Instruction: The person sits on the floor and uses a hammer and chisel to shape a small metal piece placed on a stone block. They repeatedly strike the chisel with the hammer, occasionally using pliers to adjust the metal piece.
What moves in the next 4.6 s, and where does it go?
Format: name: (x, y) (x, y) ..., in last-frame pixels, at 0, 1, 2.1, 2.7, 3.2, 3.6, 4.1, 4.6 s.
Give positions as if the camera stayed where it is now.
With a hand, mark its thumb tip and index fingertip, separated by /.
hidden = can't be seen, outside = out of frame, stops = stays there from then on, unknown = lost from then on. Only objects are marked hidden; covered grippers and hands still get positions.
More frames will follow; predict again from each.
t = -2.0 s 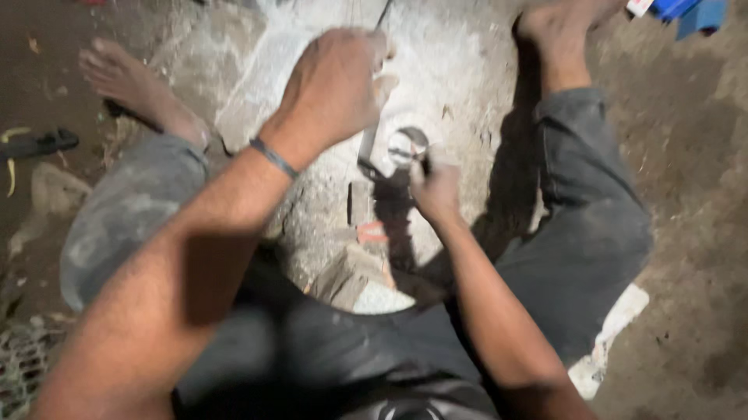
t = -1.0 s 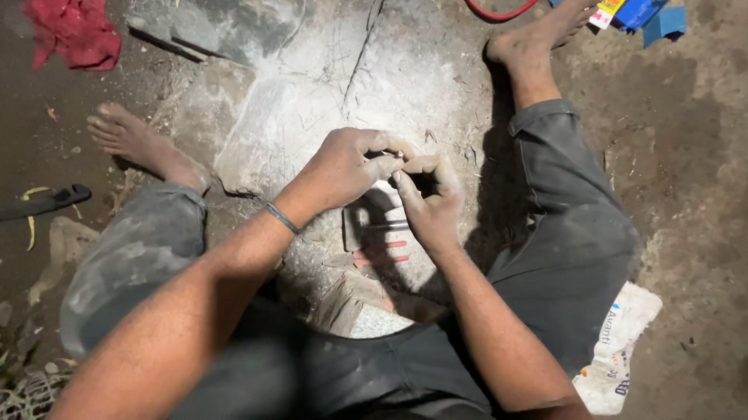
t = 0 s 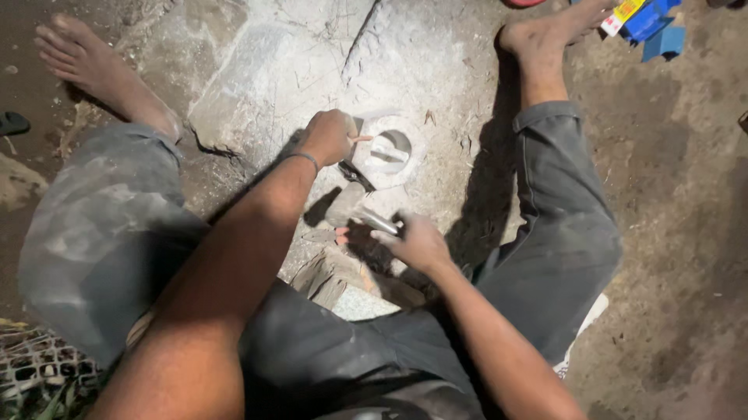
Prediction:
steel-handled hammer: (366, 216) (403, 158) (382, 171) (392, 175) (351, 230) stops
small copper-colored metal piece: (361, 139) (349, 137) (349, 152) (357, 139) (391, 130) hidden hidden hidden
left hand: (356, 140)/(354, 140) (340, 142)/(348, 143) (343, 150)/(353, 150) (341, 142)/(354, 138) (388, 148)/(387, 149) (340, 144)/(339, 124) (324, 101)/(318, 92) (259, 9)/outside
right hand: (376, 239)/(395, 227) (393, 181)/(392, 212) (383, 184)/(387, 210) (384, 195)/(394, 217) (386, 170)/(402, 156) (399, 169)/(405, 157) (389, 175)/(387, 168) (393, 180)/(397, 167)

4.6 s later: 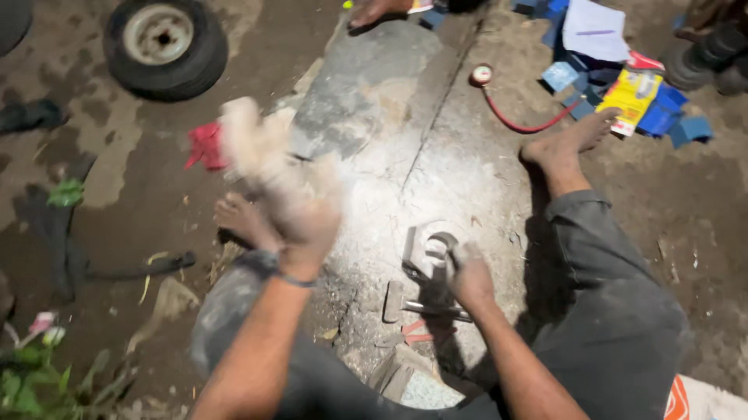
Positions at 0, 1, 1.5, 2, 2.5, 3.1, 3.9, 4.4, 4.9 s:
red-handled pliers: (413, 333) (413, 333) (413, 333) (413, 333) (413, 333) (425, 299) (453, 228) (433, 230) (424, 217)
small copper-colored metal piece: hidden hidden (459, 206) (450, 209) (434, 204) (417, 199) (396, 187) (400, 194) (394, 166)
left hand: (342, 163)/(304, 129) (403, 240)/(397, 224) (433, 223)/(442, 200) (440, 222)/(447, 203) (420, 205)/(421, 198) (423, 208)/(418, 205) (391, 184)/(396, 179) (396, 197)/(401, 191) (394, 181)/(401, 172)
right hand: (450, 261)/(452, 250) (455, 243)/(456, 235) (465, 220)/(454, 207) (451, 219)/(436, 214) (416, 251)/(415, 249) (433, 320)/(432, 309) (438, 260)/(436, 270) (434, 257)/(440, 245) (413, 240)/(416, 255)

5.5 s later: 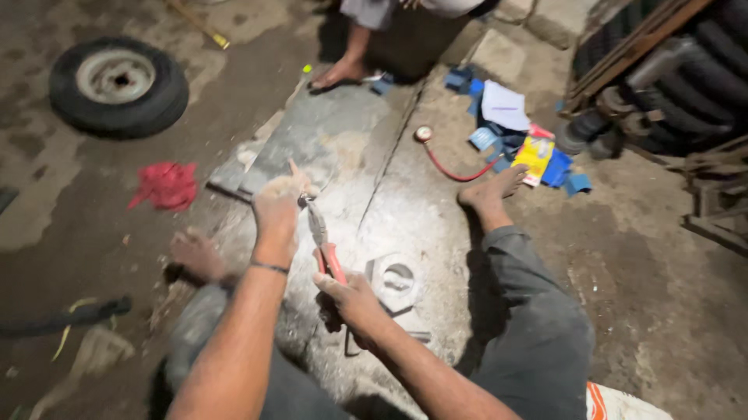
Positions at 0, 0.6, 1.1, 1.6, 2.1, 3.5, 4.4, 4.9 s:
red-handled pliers: (324, 245) (375, 308) (365, 354) (362, 352) (371, 357) stops
small copper-colored metal piece: (297, 173) (266, 140) (297, 152) (319, 175) hidden hidden hidden hidden
white sack bag with orange stripe: (619, 404) (619, 404) (619, 404) (619, 404) (619, 404) (619, 404) outside outside
left hand: (295, 158)/(309, 171) (264, 146)/(288, 142) (297, 162)/(315, 158) (319, 180)/(318, 169) (314, 185)/(308, 175) (339, 243)/(335, 226) (261, 269)/(257, 253) (278, 262)/(275, 246)
right hand: (323, 275)/(330, 294) (372, 329)/(385, 343) (374, 374)/(390, 369) (363, 374)/(383, 371) (365, 324)/(360, 301) (396, 275)/(396, 270) (523, 373)/(526, 368) (597, 409)/(615, 410)

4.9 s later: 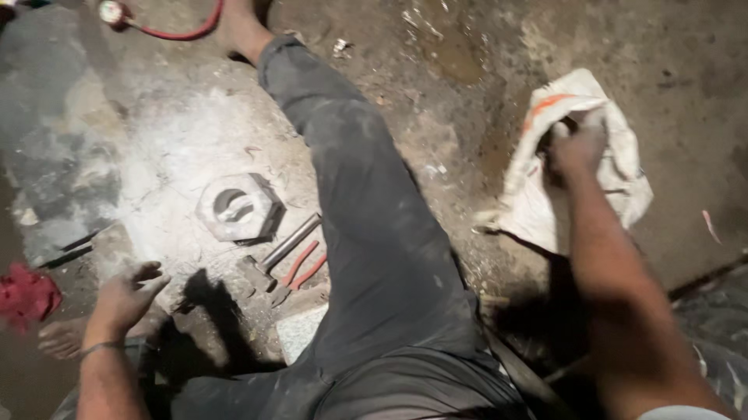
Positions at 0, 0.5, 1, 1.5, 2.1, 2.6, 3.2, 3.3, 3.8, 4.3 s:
white sack bag with orange stripe: (569, 163) (552, 171) (549, 177) (596, 132) (626, 142) (585, 67) hidden hidden hidden hidden
left hand: (166, 278)/(156, 265) (161, 285)/(153, 273) (160, 287)/(153, 271) (144, 280)/(136, 268) (204, 284)/(193, 274) (206, 305)/(184, 308) (223, 275)/(210, 267) (236, 265)/(219, 254) (212, 213)/(216, 204) (115, 279)/(98, 254)
right hand: (556, 127)/(576, 113) (453, 214)/(459, 208) (466, 231)/(472, 211) (564, 141)/(566, 151) (472, 33)/(484, 38) (429, 108)/(445, 92) (226, 226)/(225, 208) (165, 228)/(101, 157) (182, 277)/(174, 224) (46, 370)/(8, 284)

